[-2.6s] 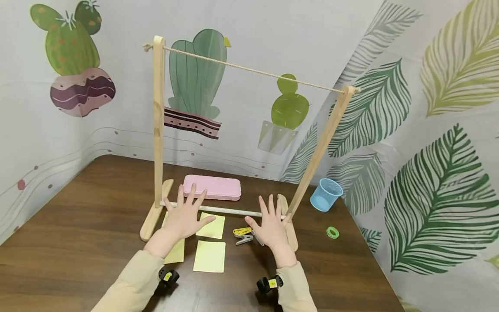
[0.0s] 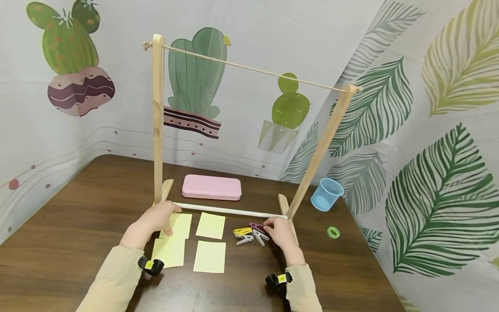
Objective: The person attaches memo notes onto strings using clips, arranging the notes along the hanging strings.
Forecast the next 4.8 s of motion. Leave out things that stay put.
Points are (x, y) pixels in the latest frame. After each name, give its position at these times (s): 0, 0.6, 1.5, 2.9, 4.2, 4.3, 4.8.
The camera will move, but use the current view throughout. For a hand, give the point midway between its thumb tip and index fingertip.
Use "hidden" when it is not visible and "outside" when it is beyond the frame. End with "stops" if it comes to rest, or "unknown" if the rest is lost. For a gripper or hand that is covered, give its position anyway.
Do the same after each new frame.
yellow memo note: (179, 226) (179, 224) (179, 223) (188, 208) (191, 168) (191, 161) (186, 130)
purple clothespin: (258, 227) (260, 228) (261, 226) (263, 212) (233, 155) (231, 145) (207, 90)
left hand: (176, 224) (178, 223) (179, 213) (185, 200) (180, 165) (179, 158) (173, 124)
right hand: (265, 227) (267, 227) (265, 230) (267, 215) (235, 154) (232, 145) (209, 88)

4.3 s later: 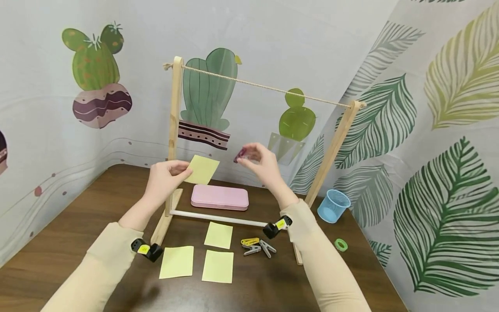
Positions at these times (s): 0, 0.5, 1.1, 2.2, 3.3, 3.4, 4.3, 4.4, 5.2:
yellow memo note: (202, 170) (199, 140) (202, 113) (200, 96) (201, 94) stops
purple clothespin: (240, 155) (221, 104) (214, 51) (208, 64) (205, 71) stops
left hand: (191, 167) (187, 135) (189, 105) (186, 89) (187, 88) (189, 88) (196, 107) (196, 110) (210, 167)
right hand: (241, 155) (222, 102) (214, 43) (208, 50) (203, 55) (205, 54) (219, 51) (223, 55) (251, 145)

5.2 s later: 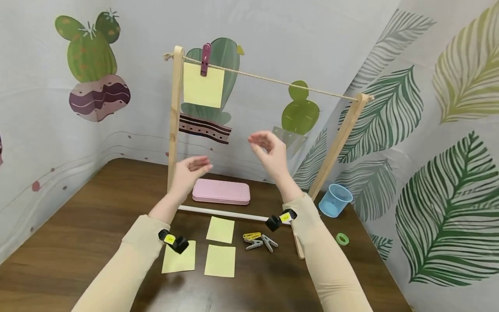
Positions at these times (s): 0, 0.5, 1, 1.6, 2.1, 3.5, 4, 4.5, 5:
yellow memo note: (221, 230) (221, 230) (221, 230) (221, 230) (224, 231) (228, 222) stops
left hand: (210, 161) (219, 196) (221, 220) (219, 228) (220, 233) (222, 228) (214, 226) (217, 228) (218, 230)
right hand: (253, 140) (258, 185) (256, 213) (251, 228) (249, 235) (250, 229) stops

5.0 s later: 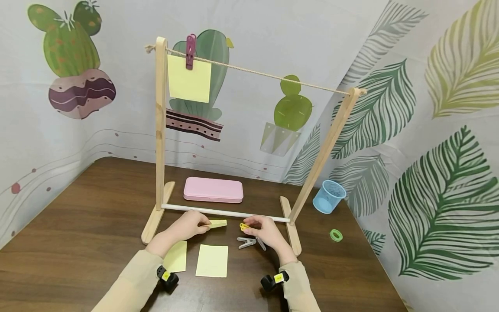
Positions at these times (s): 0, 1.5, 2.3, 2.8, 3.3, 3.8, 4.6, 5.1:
yellow memo note: (217, 224) (217, 218) (216, 218) (214, 209) (214, 195) (226, 164) (241, 110) (236, 96)
yellow clothespin: (245, 227) (250, 222) (249, 225) (249, 214) (248, 188) (247, 150) (254, 62) (245, 49)
left hand: (210, 229) (212, 218) (213, 216) (211, 207) (211, 192) (221, 161) (235, 103) (230, 88)
right hand: (244, 227) (247, 223) (247, 220) (247, 210) (246, 185) (246, 148) (257, 53) (248, 36)

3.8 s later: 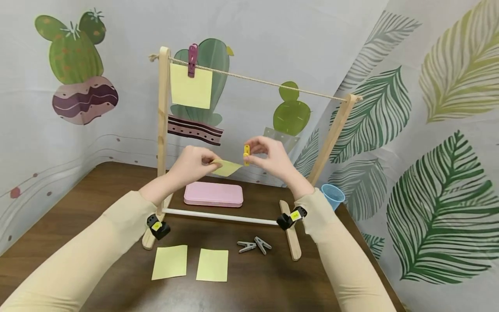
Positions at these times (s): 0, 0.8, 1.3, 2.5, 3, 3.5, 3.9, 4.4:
yellow memo note: (226, 168) (241, 116) (237, 102) (233, 99) stops
yellow clothespin: (246, 154) (254, 70) (245, 58) (238, 72) stops
left hand: (222, 165) (236, 109) (231, 94) (225, 86) (226, 86) (226, 87) (226, 90) (226, 100)
right hand: (246, 152) (256, 61) (248, 45) (239, 59) (236, 61) (236, 61) (236, 58) (237, 54)

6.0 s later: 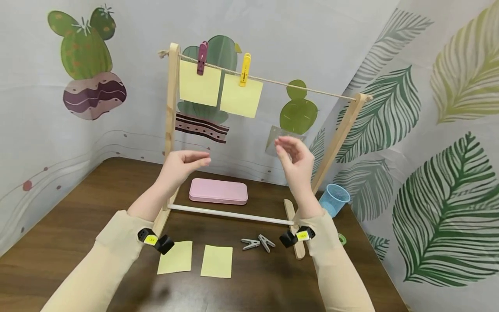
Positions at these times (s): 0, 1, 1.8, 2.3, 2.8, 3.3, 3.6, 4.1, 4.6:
yellow memo note: (175, 257) (175, 257) (175, 257) (177, 256) (177, 255) (180, 250) (182, 245) stops
gray clothespin: (251, 244) (251, 244) (251, 244) (252, 242) (252, 241) (251, 236) (251, 235) stops
left hand: (210, 157) (197, 218) (189, 243) (184, 250) (184, 251) (187, 246) (190, 241) (194, 235) (191, 242)
right hand: (279, 142) (266, 210) (249, 236) (245, 244) (244, 246) (245, 240) (245, 238) (248, 233) (248, 233)

